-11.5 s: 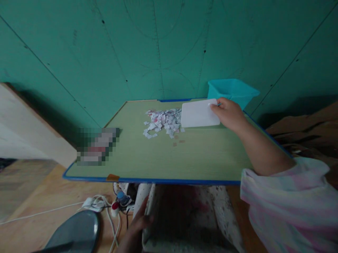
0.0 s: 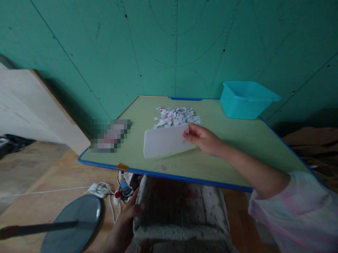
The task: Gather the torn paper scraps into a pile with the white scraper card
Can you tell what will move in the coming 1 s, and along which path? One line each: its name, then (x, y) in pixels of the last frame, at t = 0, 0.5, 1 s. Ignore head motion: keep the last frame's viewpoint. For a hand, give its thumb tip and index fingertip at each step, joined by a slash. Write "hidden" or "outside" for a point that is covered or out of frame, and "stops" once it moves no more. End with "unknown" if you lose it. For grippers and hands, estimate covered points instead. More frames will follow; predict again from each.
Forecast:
white scraper card: (169, 141) (156, 143) (162, 144)
right hand: (181, 135)/(186, 137) (168, 132)/(174, 134) (173, 132)/(173, 131)

